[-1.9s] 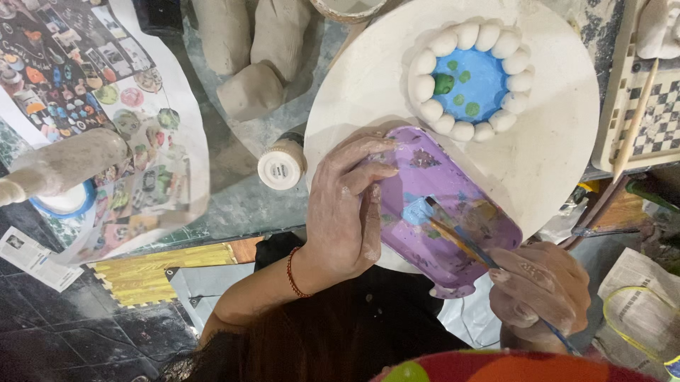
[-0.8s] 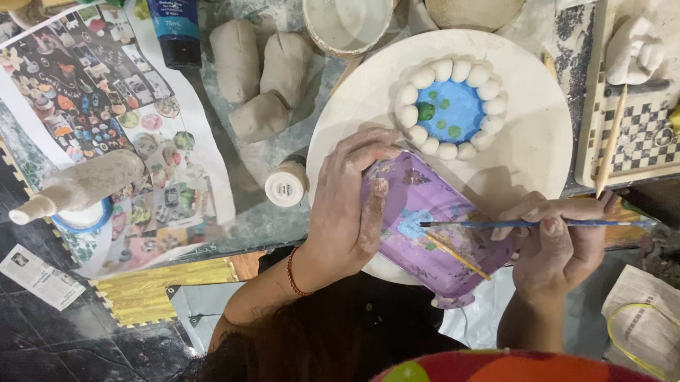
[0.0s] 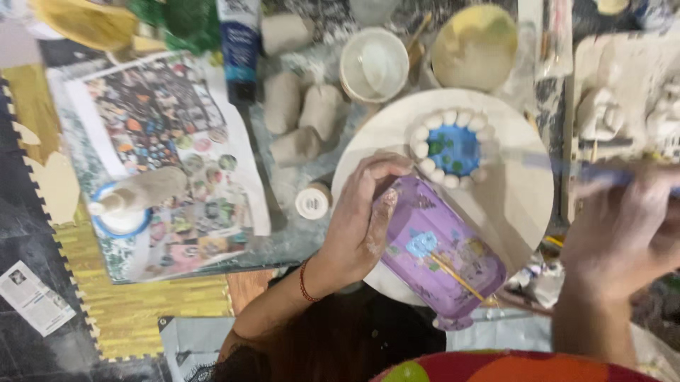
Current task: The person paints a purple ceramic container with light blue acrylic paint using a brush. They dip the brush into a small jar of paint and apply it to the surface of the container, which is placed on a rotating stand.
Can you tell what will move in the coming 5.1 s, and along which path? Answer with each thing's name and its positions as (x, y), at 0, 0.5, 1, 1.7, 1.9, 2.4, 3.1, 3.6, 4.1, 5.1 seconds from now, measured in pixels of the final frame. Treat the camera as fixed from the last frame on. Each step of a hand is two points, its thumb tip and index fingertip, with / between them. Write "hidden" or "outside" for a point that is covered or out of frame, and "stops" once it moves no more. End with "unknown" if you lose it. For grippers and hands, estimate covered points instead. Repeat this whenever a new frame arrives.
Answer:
purple paint-stained container: (441, 253) (437, 236) stops
blue-handled paintbrush: (606, 174) outside outside outside outside outside (651, 86) (558, 266) (528, 286) (536, 287)
yellow-handled paintbrush: (457, 276) (457, 276) (457, 276) (457, 276) (457, 276) (457, 276) (457, 276) (457, 276) (457, 276) (474, 263)
clear plastic water cup with a brush in it: hidden outside outside outside outside (638, 94) (596, 58) (603, 118) stops
left hand: (397, 192)/(401, 167) (350, 110)/(359, 52) outside outside outside (602, 93)/(630, 40) (566, 58)/(579, 14) (506, 192)/(528, 158) (422, 256)/(445, 253) (477, 298)/(499, 268)
right hand: (645, 186)/(622, 191) outside outside outside outside outside (672, 85)/(667, 85) (576, 270)/(581, 263) (539, 294)/(549, 284) (550, 293)/(563, 285)

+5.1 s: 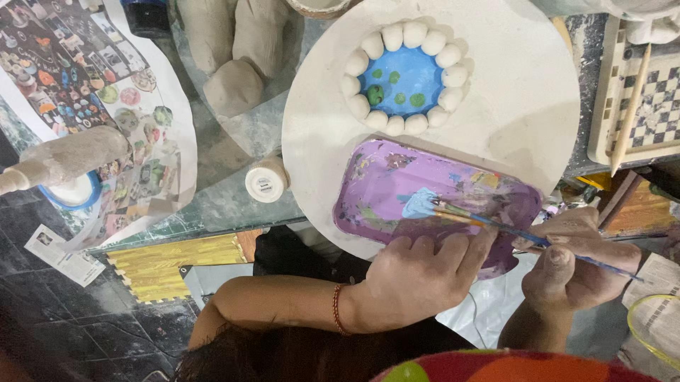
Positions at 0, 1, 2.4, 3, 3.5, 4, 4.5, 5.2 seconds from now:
blue-handled paintbrush: (540, 242) (529, 248) (512, 262) (519, 267) (519, 264) (514, 266) (518, 266) (506, 260)
yellow-handled paintbrush: (459, 218) (433, 264) (422, 272) (425, 275) (430, 276) (429, 276) (430, 275) (430, 267)
left hand: (461, 258)/(490, 224) (415, 258)/(449, 268) (412, 269)/(423, 283) (417, 270)/(412, 281) (411, 278)/(381, 279) (413, 273)/(441, 290) (416, 274)/(443, 289) (412, 273)/(444, 279)
right hand: (557, 250)/(576, 239) (554, 250)/(565, 244) (520, 267)/(526, 259) (526, 262)/(544, 258) (535, 266)/(557, 262) (522, 271)/(523, 266) (531, 270)/(552, 268) (515, 261)/(536, 260)

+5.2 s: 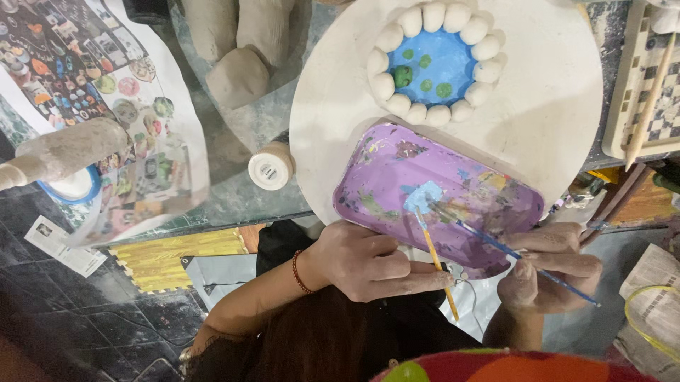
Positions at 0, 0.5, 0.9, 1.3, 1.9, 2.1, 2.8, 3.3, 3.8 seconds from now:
blue-handled paintbrush: (514, 255) (516, 262) (512, 257) (522, 259) (530, 249) (522, 252) (512, 265) (518, 264) (505, 258)
yellow-handled paintbrush: (437, 262) (422, 196) (414, 186) (412, 184) (412, 184) (412, 184) (413, 185) (413, 188) (413, 182)
left hand: (418, 268)/(452, 275) (414, 214)/(436, 206) (391, 190)/(425, 191) (386, 193)/(425, 187) (389, 194)/(423, 189) (389, 191)/(423, 187) (391, 192)/(425, 189) (386, 196)/(422, 190) (392, 186)/(423, 184)
right hand: (524, 256)/(544, 255) (513, 254)/(533, 253) (518, 262)/(539, 257) (536, 268)/(553, 261) (541, 256)/(553, 249) (527, 249)/(544, 245) (509, 260)/(526, 260) (520, 272)/(549, 268) (505, 260)/(524, 261)

